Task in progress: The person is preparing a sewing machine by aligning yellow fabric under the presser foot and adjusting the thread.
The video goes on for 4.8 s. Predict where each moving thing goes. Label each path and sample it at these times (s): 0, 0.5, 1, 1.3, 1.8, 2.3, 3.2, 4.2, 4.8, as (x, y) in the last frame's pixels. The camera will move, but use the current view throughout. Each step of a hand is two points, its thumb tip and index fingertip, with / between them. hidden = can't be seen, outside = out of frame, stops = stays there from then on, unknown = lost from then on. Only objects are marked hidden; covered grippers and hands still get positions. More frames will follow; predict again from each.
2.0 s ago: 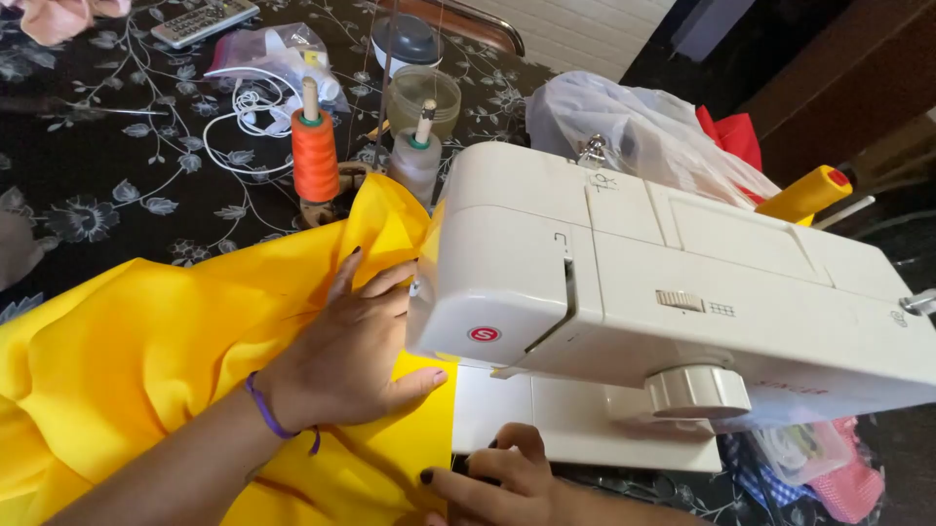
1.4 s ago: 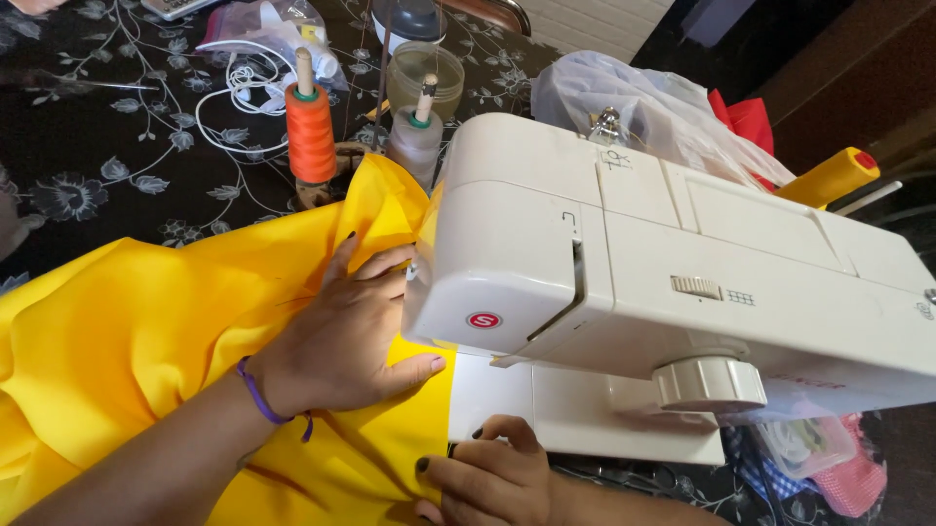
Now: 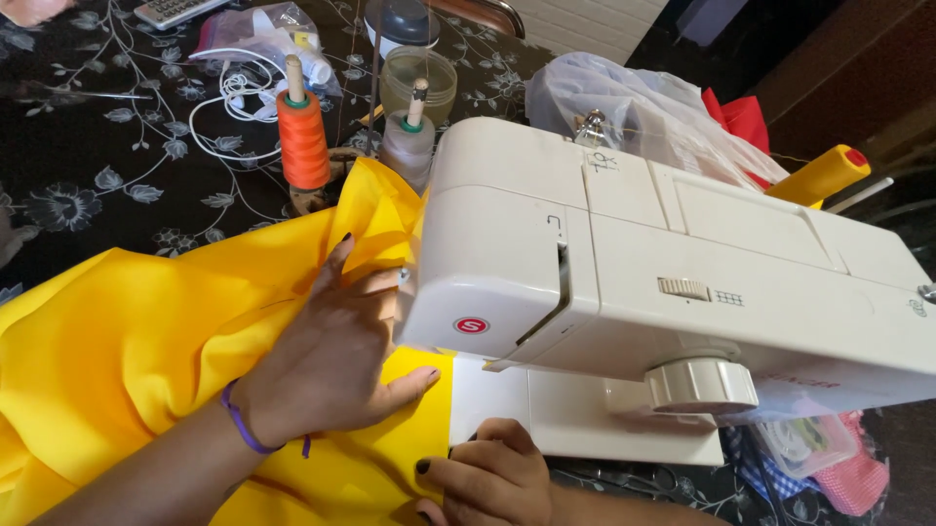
left hand: (433, 377)/(404, 317) (432, 370)/(403, 315) (431, 363)/(405, 315) (431, 363)/(403, 314) (432, 379)/(392, 358) (430, 374)/(390, 336) (431, 360)/(397, 327) (436, 376)/(389, 365) (434, 367)/(391, 342)
right hand: (417, 506)/(450, 499) (414, 498)/(437, 491) (419, 493)/(445, 493) (422, 491)/(447, 493) (426, 471)/(441, 467) (427, 470)/(446, 470) (426, 460)/(447, 467) (429, 451)/(444, 454) (433, 446)/(448, 452)

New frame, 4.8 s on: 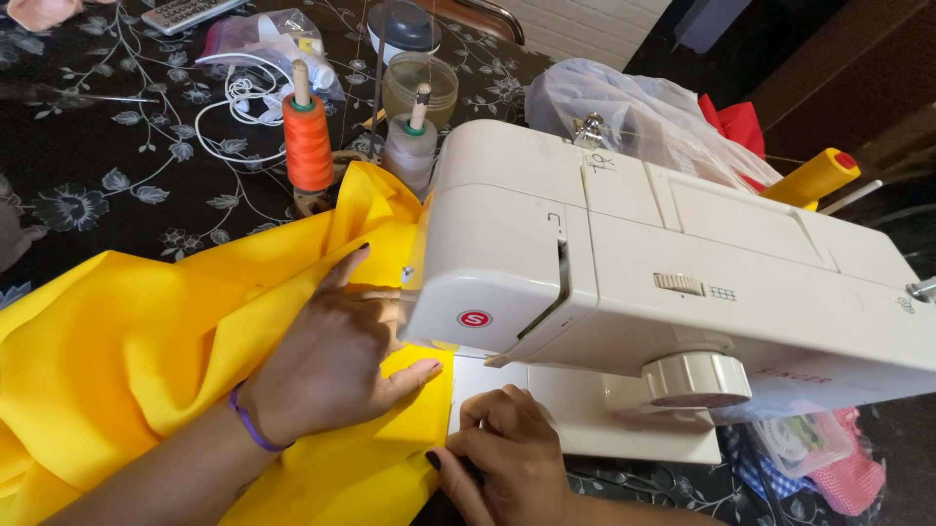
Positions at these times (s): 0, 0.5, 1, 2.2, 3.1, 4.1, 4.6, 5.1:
left hand: (437, 367)/(394, 342) (432, 362)/(398, 330) (440, 371)/(409, 327) (438, 358)/(415, 309) (436, 366)/(404, 332) (435, 350)/(412, 305) (435, 347)/(425, 293) (439, 351)/(412, 292)
right hand: (437, 445)/(451, 451) (438, 442)/(452, 448) (437, 437)/(452, 442) (423, 454)/(442, 449) (434, 441)/(445, 443) (427, 436)/(441, 440) (418, 445)/(432, 443) (416, 449)/(442, 428)

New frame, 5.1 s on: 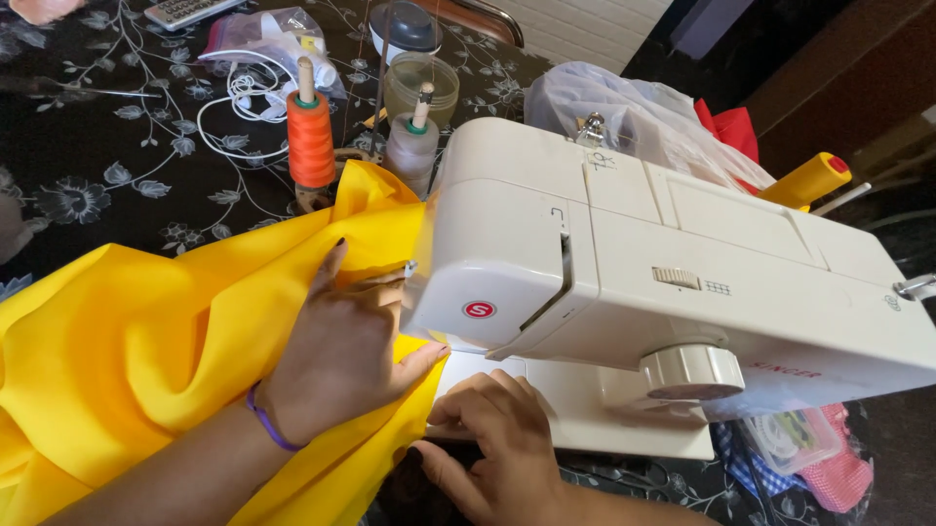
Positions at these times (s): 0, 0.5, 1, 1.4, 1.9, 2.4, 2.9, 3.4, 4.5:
left hand: (439, 349)/(413, 290) (434, 344)/(411, 292) (444, 351)/(415, 290) (434, 350)/(438, 281) (443, 360)/(409, 290) (446, 361)/(411, 357) (447, 356)/(407, 352) (439, 356)/(407, 347) (434, 352)/(403, 300)
right hand: (416, 445)/(441, 424) (422, 432)/(428, 416) (417, 416)/(409, 407) (456, 429)/(449, 411) (465, 438)/(448, 421) (473, 437)/(449, 419) (471, 442)/(444, 420) (438, 449)/(429, 420) (436, 438)/(427, 413)

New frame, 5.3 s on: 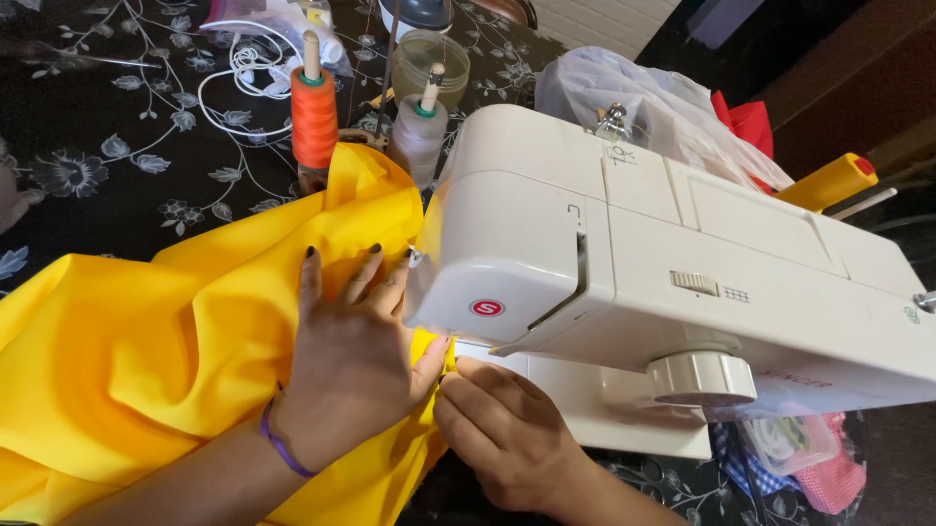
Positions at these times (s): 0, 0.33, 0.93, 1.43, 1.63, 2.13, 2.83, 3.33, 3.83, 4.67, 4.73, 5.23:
yellow fabric: (240, 340) (240, 339) (241, 336) (240, 337) (240, 338) (243, 332) (240, 333) (240, 332) (236, 330) (220, 353) (221, 354) (231, 369)
left hand: (444, 340)/(412, 336) (445, 340)/(412, 339) (442, 342)/(408, 274) (433, 333)/(409, 255) (431, 334)/(407, 252) (435, 357)/(414, 323) (427, 342)/(395, 304) (429, 336)/(398, 304) (430, 325)/(397, 296) (434, 331)/(399, 298) (434, 331)/(399, 298) (356, 288)/(338, 225)
right hand: (463, 431)/(440, 401) (470, 428)/(446, 398) (470, 426)/(451, 400) (460, 425)/(445, 401) (462, 427)/(443, 402) (458, 423)/(444, 398) (455, 417)/(439, 396) (453, 412)/(437, 394) (448, 409)/(437, 395) (444, 408)/(432, 392) (444, 408)/(431, 392) (453, 413)/(437, 406)

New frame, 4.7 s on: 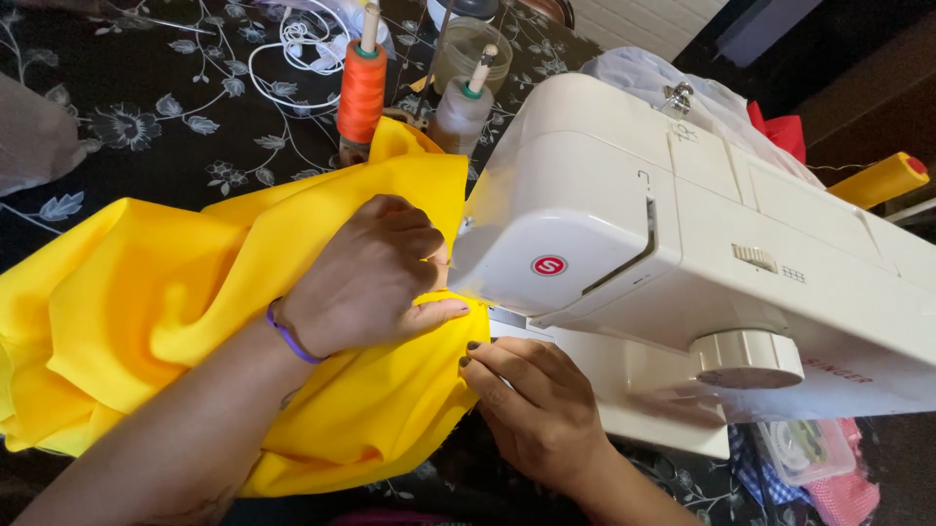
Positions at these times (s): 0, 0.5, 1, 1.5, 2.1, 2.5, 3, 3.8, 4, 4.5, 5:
yellow fabric: (266, 313) (279, 326) (289, 332) (289, 325) (298, 283) (295, 287) stops
left hand: (467, 312)/(435, 277) (394, 264)/(383, 200) (215, 245)/(215, 242) (426, 274)/(443, 248) (447, 313)/(424, 303) (455, 315)/(433, 294) (449, 312)/(429, 293) (443, 311)/(427, 289) (448, 312)/(434, 282) (460, 326)/(434, 296) (455, 318)/(436, 284)
right hand: (478, 385)/(466, 368) (485, 391)/(471, 382) (485, 410)/(477, 410) (494, 435)/(480, 425) (476, 415)/(481, 414) (489, 421)/(477, 415) (492, 419)/(479, 410) (500, 409)/(479, 397) (501, 407)/(478, 395) (491, 399)/(477, 386) (487, 390)/(477, 379)

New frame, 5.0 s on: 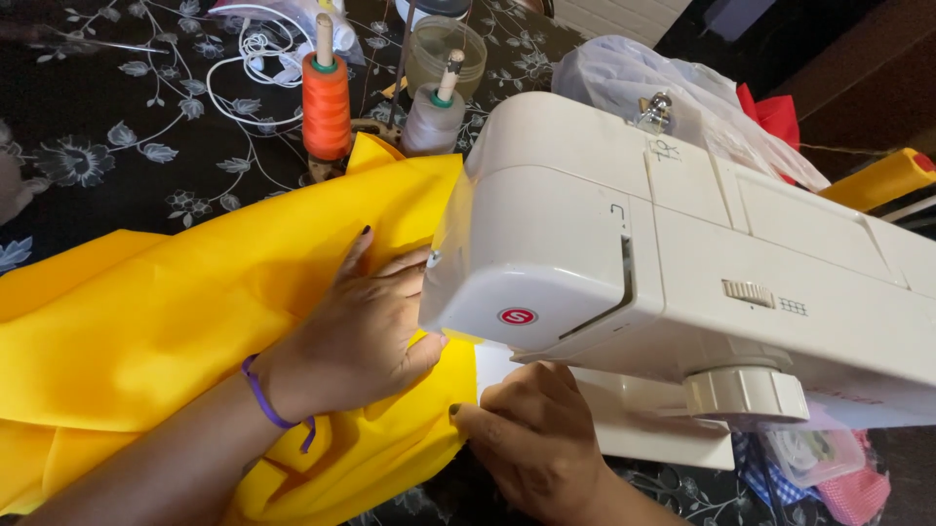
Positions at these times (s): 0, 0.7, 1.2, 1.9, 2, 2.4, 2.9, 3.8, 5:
yellow fabric: (252, 327) (248, 324) (245, 325) (246, 324) (247, 324) (241, 326) (232, 326) (245, 320) (239, 307)
left hand: (436, 340)/(416, 304) (432, 329)/(419, 299) (421, 324)/(415, 299) (435, 332)/(412, 313) (433, 331)/(415, 302) (434, 327)/(421, 285) (434, 312)/(436, 277) (422, 323)/(397, 312) (416, 286)/(395, 299)
right hand: (468, 426)/(457, 414) (467, 414)/(459, 404) (462, 411)/(457, 395) (472, 390)/(459, 386) (471, 389)/(459, 384) (473, 383)/(460, 373) (465, 378)/(454, 386) (457, 414)/(455, 408) (468, 388)/(455, 385)

